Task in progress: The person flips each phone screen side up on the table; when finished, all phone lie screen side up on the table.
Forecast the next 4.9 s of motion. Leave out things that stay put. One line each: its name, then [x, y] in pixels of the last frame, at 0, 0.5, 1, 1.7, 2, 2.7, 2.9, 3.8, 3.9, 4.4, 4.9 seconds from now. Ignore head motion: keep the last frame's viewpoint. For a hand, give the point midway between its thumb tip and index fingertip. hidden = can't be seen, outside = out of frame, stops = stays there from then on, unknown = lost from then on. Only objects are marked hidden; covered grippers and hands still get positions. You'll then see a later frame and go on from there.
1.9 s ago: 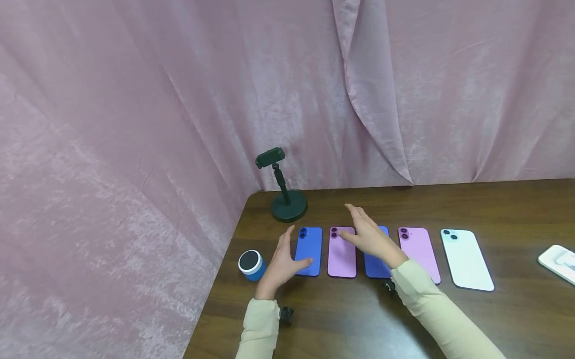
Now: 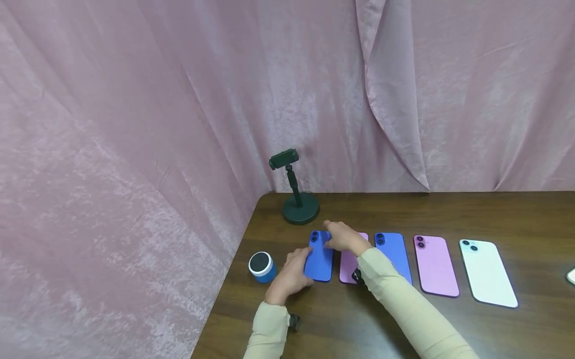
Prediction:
blue smartphone: [319, 256] [319, 255] [319, 255] [328, 250] [330, 249] [325, 248] [325, 248] [322, 252] stops
left hand: [310, 263] [310, 263] [312, 261] [327, 254] [328, 254] [325, 252] [325, 252] [314, 256] [313, 258] [313, 265] [312, 264]
right hand: [321, 235] [322, 231] [325, 229] [331, 221] [329, 221] [324, 225] [324, 228] [320, 235] [321, 235] stops

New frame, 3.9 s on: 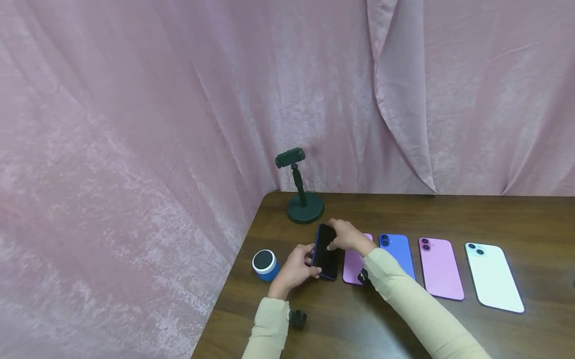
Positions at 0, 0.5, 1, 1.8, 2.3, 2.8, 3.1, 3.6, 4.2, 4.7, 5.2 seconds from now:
left hand: [317, 257] [317, 265] [316, 263] [314, 262] [322, 250] [341, 250] [349, 255] [354, 264] [355, 269] stops
right hand: [325, 235] [327, 237] [327, 237] [328, 237] [331, 223] [346, 221] [353, 222] [359, 232] [358, 235] [365, 234] [365, 235]

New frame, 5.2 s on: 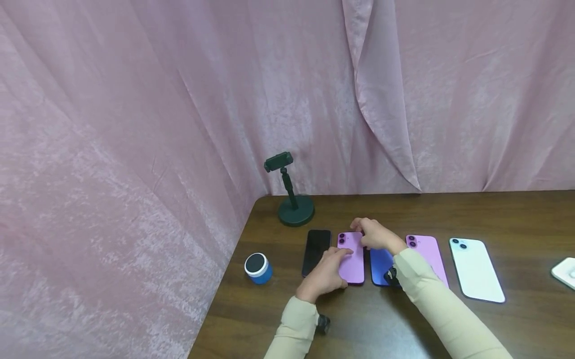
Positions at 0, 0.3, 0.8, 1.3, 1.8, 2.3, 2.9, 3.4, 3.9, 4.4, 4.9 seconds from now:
pink smartphone: [350, 258] [351, 256] [357, 255] [360, 251] [351, 250] [352, 253] stops
left hand: [347, 268] [347, 266] [358, 259] [359, 254] [350, 253] [342, 256] [341, 262] [338, 255] [338, 252] [339, 243] [354, 246]
right hand: [354, 235] [353, 232] [358, 228] [356, 225] [347, 226] [346, 233] [348, 242] [347, 241] [347, 241] [346, 229] [359, 223]

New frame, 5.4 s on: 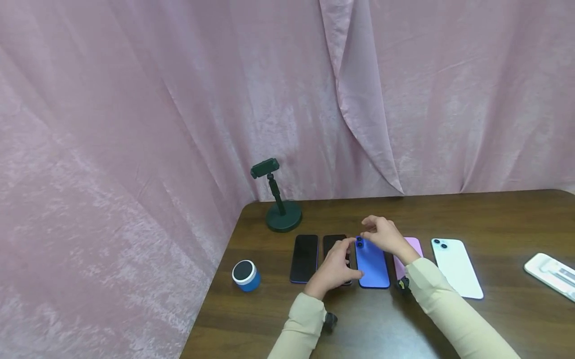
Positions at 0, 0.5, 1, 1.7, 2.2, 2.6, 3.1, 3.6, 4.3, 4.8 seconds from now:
left hand: [357, 255] [362, 263] [367, 273] [361, 266] [362, 266] [367, 267] [379, 258] [370, 254] stops
right hand: [359, 228] [364, 232] [367, 238] [370, 238] [370, 235] [373, 234] [372, 230] [365, 227] [362, 233] [361, 237]

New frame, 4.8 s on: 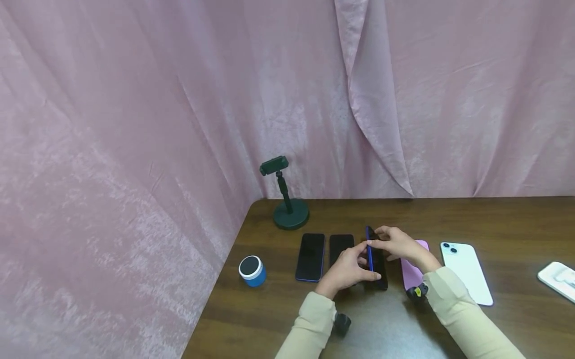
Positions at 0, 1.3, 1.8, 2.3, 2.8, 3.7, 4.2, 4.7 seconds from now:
left hand: [374, 258] [364, 255] [365, 256] [369, 258] [369, 254] [399, 253] [416, 269] [419, 278]
right hand: [369, 238] [376, 251] [377, 252] [377, 252] [377, 250] [399, 227] [418, 241] [414, 242]

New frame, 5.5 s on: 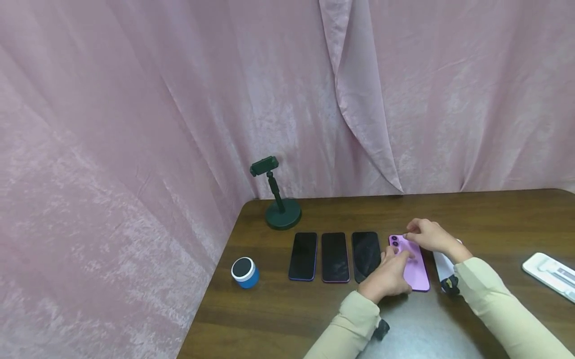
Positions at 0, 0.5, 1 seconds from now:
right hand: [403, 234] [406, 231] [415, 229]

